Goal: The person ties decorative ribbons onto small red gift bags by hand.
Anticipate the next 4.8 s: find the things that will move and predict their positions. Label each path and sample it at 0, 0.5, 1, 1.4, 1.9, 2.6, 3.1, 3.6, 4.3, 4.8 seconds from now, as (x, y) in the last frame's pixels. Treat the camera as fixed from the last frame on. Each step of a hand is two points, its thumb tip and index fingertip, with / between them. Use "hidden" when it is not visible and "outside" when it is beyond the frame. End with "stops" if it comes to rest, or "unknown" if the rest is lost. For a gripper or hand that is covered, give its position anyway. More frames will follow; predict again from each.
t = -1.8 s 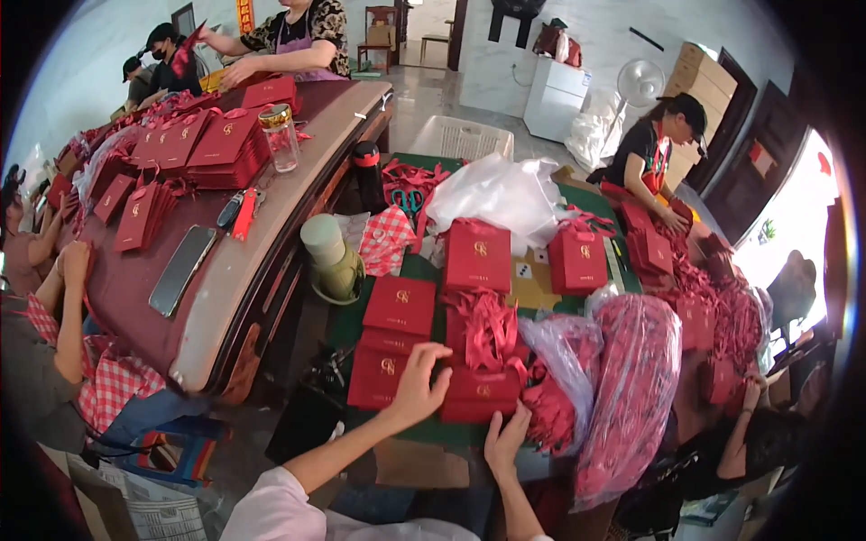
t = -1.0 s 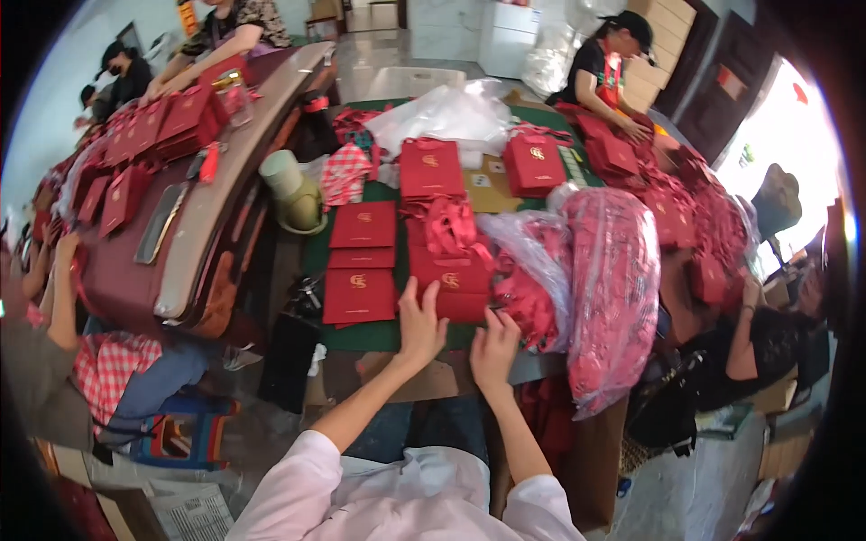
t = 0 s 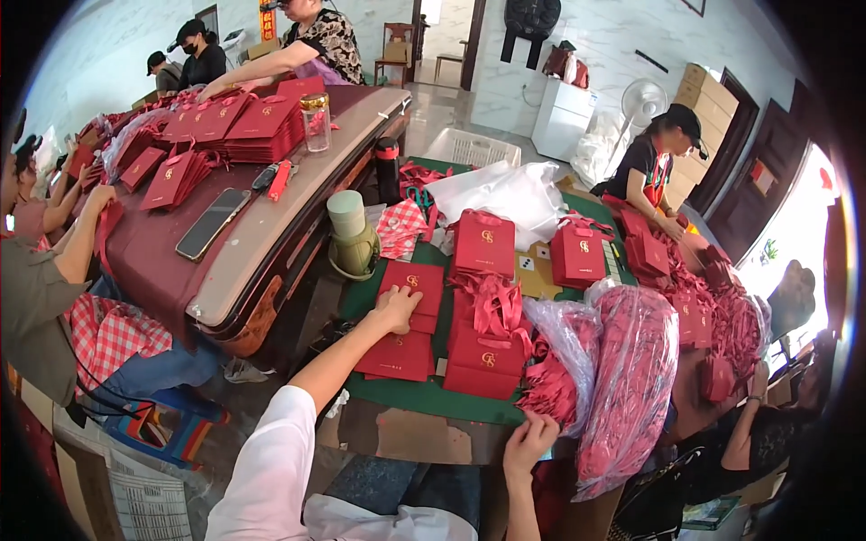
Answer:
red gift bag with gold logo: (411, 288) (411, 287) (398, 336) (402, 338) (404, 345) (429, 453) (436, 457) (440, 458) (443, 456) (440, 464)
stack of flat red gift bags: (410, 298) (411, 292) (398, 341) stops
red ribbon: hidden hidden hidden hidden (552, 402) (497, 446) (514, 452) stops
left hand: (402, 324)/(417, 294) (395, 319)/(412, 294) (384, 374)/(396, 349) (409, 331)/(405, 304) (414, 332)/(406, 308) (436, 429)/(436, 421) (446, 434)/(451, 427) (449, 439)/(456, 433) (447, 439)/(454, 431) (450, 446)/(450, 440)
right hand: (526, 425)/(529, 413) (542, 421)/(556, 406) (552, 426)/(556, 412) (550, 407)/(556, 395) (548, 407)/(551, 399) (459, 471)/(463, 461) (467, 441)/(470, 439) (464, 441)/(469, 440) (460, 444)/(467, 442) (458, 448)/(465, 444)

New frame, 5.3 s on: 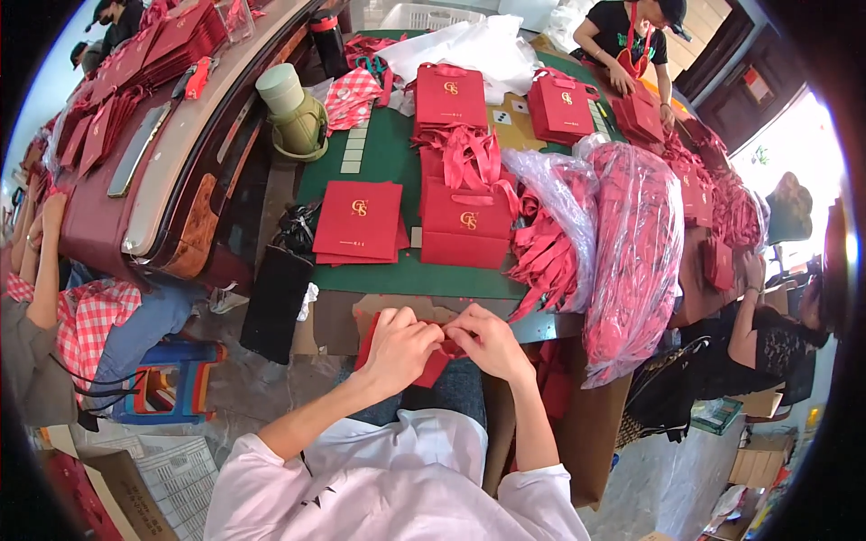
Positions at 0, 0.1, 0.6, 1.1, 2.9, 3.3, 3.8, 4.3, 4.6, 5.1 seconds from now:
red gift bag with gold logo: (413, 353) (405, 350) (419, 352) (413, 333) (412, 323) (412, 323) (408, 329) (412, 339) (414, 342) (423, 344)
red ribbon: (453, 346) (451, 346) (454, 339) (448, 327) (445, 313) (453, 314) (446, 301) (446, 300) (449, 300) (456, 307)
left hand: (438, 347)/(437, 340) (434, 347)/(436, 342) (439, 347)/(436, 342) (431, 300)/(428, 291) (411, 370)/(418, 361) (403, 353)/(404, 345) (388, 303)/(387, 281) (394, 310)/(394, 299) (397, 314)/(399, 307) (407, 322)/(408, 317)
right hand: (452, 332)/(449, 329) (449, 333)/(443, 329) (450, 305)/(449, 303) (458, 356)/(467, 351) (459, 324)/(470, 315) (413, 359)/(414, 348) (411, 317)/(416, 314) (409, 314)/(417, 316) (414, 321)/(421, 324) (418, 326)/(424, 328)

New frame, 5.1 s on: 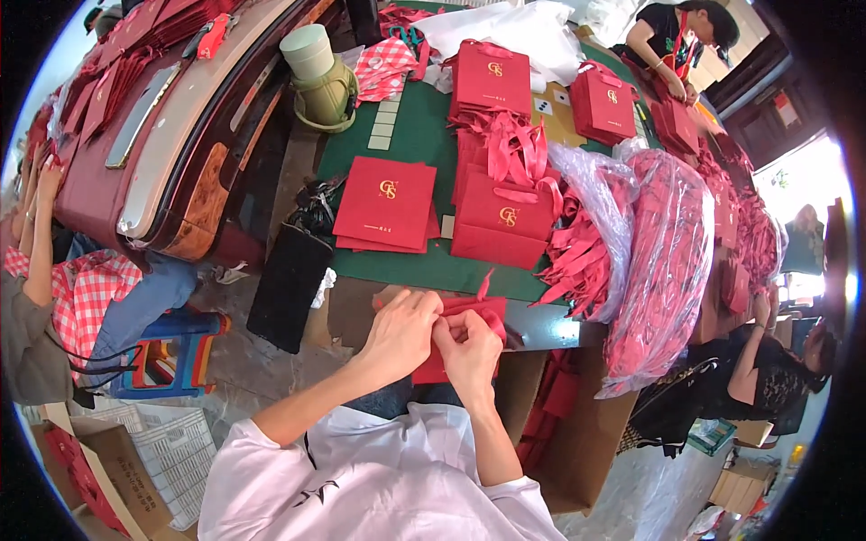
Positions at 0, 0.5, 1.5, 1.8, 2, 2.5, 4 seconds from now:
red gift bag with gold logo: (447, 342) (446, 348) (442, 348) (441, 348) (439, 348) (440, 350) (446, 324)
red ribbon: (484, 306) (455, 342) (459, 337) (461, 335) (458, 336) (462, 345) (461, 261)
left hand: (431, 317)/(433, 312) (442, 323)/(435, 311) (436, 297)/(424, 292) (445, 291)/(432, 286) (445, 287)/(435, 283) (454, 300)/(449, 297) (431, 319)/(436, 297)
right hand: (442, 322)/(448, 324) (460, 309)/(460, 302) (493, 279)/(500, 284) (474, 282)/(486, 283) (468, 289)/(472, 286) (467, 296)/(464, 293) (433, 365)/(451, 334)

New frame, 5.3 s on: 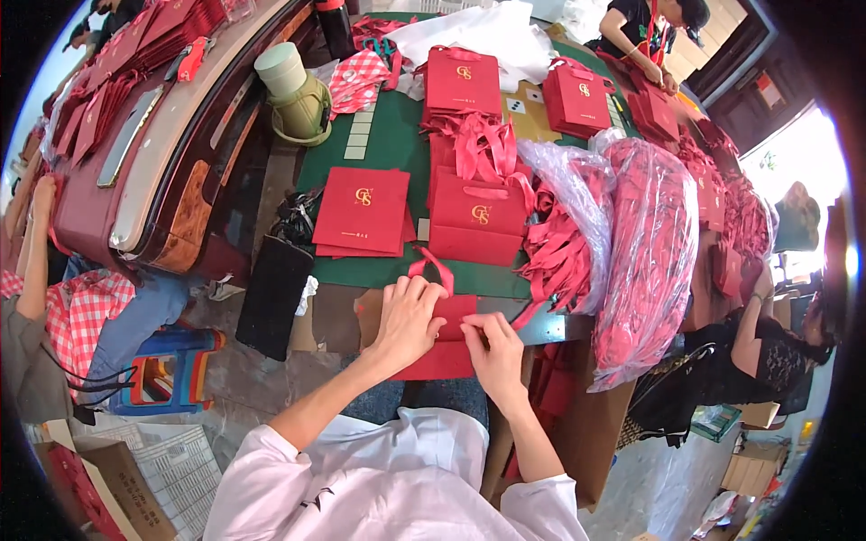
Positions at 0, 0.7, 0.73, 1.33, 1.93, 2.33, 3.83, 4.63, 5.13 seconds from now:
red ribbon: (436, 268) (438, 277) (438, 277) (440, 279) (450, 287) (448, 278) (443, 265) stops
red ribbon: (522, 316) (519, 315) (519, 315) (521, 320) (479, 345) (472, 330) (448, 338) (452, 335) (450, 306)
left hand: (440, 319)/(442, 295) (443, 318)/(448, 308) (443, 319)/(449, 309) (442, 321)/(450, 312) (449, 333)/(458, 330) (459, 332)/(457, 326) (440, 351)/(460, 362) (448, 362)/(464, 373) (403, 307)/(408, 283)
right hand: (467, 327)/(472, 322) (463, 318)/(467, 318) (463, 318)/(467, 318) (458, 320)/(467, 314) (470, 324)/(469, 320) (469, 302)/(470, 302) (481, 325)/(491, 317) (455, 403)/(451, 400) (429, 318)/(434, 311)

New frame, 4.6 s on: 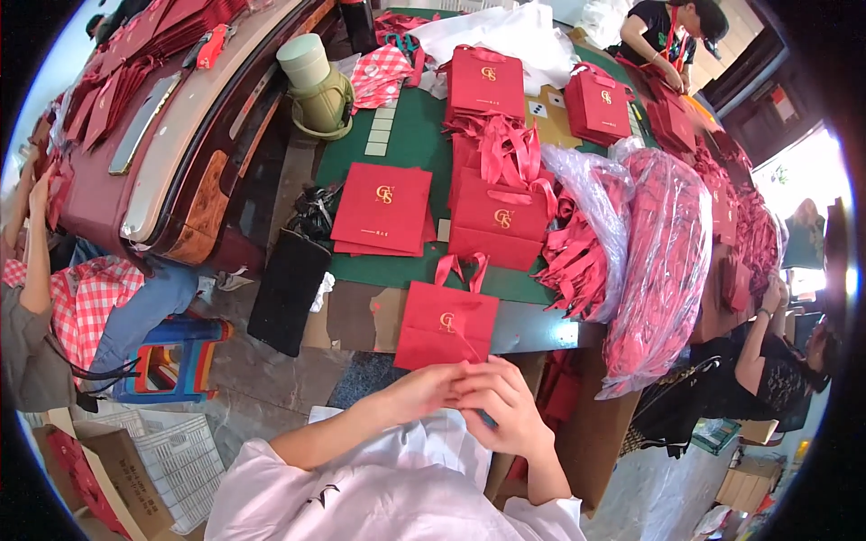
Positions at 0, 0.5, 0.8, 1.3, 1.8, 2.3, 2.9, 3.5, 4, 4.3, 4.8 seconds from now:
red gift bag with gold logo: (447, 329) (441, 334) (437, 338) (441, 336) (445, 337) (446, 338) (449, 346) (447, 347) (448, 348) stops
red ribbon: (467, 338) (465, 309) (459, 304) (465, 307) (464, 305) (467, 306) (460, 350) (465, 344) (465, 345) (462, 348) (464, 354)
left hand: (460, 364)/(476, 376) (417, 308)/(423, 283) (419, 309)/(423, 294) (423, 310)/(427, 303) (424, 311)/(428, 303) (424, 310)/(427, 304) (439, 325)/(440, 321) (430, 307)/(426, 300) (449, 296)/(441, 285) (449, 293)/(443, 286) (456, 302)/(444, 291)
right hand: (467, 405)/(464, 403) (444, 320)/(449, 313) (435, 311)/(441, 311) (433, 316)/(441, 320) (433, 315)/(443, 319) (435, 317)/(446, 319) (453, 312)/(452, 309) (505, 278)/(506, 279) (473, 278)/(484, 279) (472, 292)/(473, 290) (465, 303)/(462, 295)

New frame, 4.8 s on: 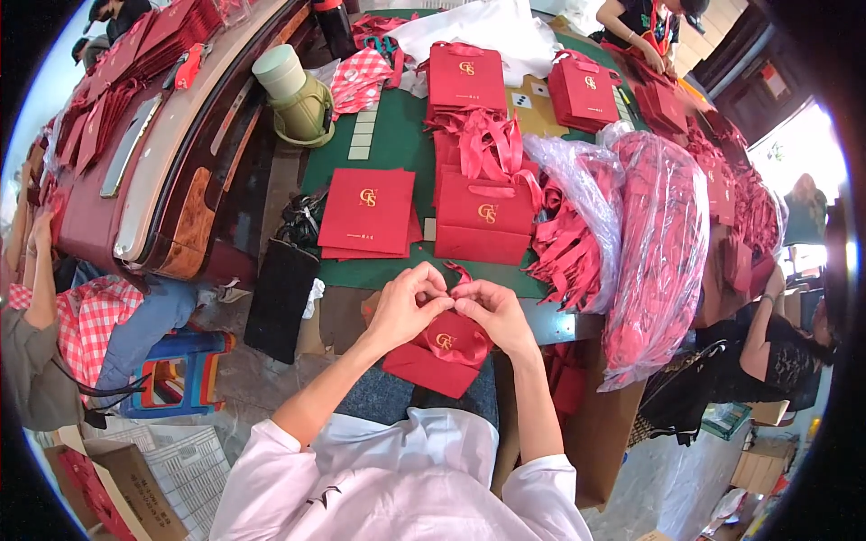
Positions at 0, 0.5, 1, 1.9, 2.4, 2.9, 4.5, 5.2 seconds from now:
red gift bag with gold logo: (440, 353) (444, 359) (450, 350) (478, 219) (482, 227) stops
red gift bag with gold logo: (367, 210) (367, 210) (367, 210) (367, 210) (364, 209) (373, 250) (421, 357) (427, 357)
red ribbon: (459, 275) (463, 282) (474, 287) (483, 150) (486, 169) stops
red ribbon: (459, 353) (464, 362) (470, 349) (482, 184) (486, 205) stops
left hand: (448, 301)/(435, 290) (457, 309)/(446, 297) (434, 333)/(434, 304) (454, 201)/(430, 167) (418, 234)/(402, 191) (380, 286)/(393, 254) (423, 337)/(427, 325) (426, 342)/(437, 335)
right hand: (457, 301)/(454, 294) (461, 304)/(462, 304) (488, 273)/(488, 276) (498, 304)/(500, 298) (537, 315)/(535, 305) (537, 315)/(539, 311) (439, 341)/(447, 339) (443, 346)/(449, 346)

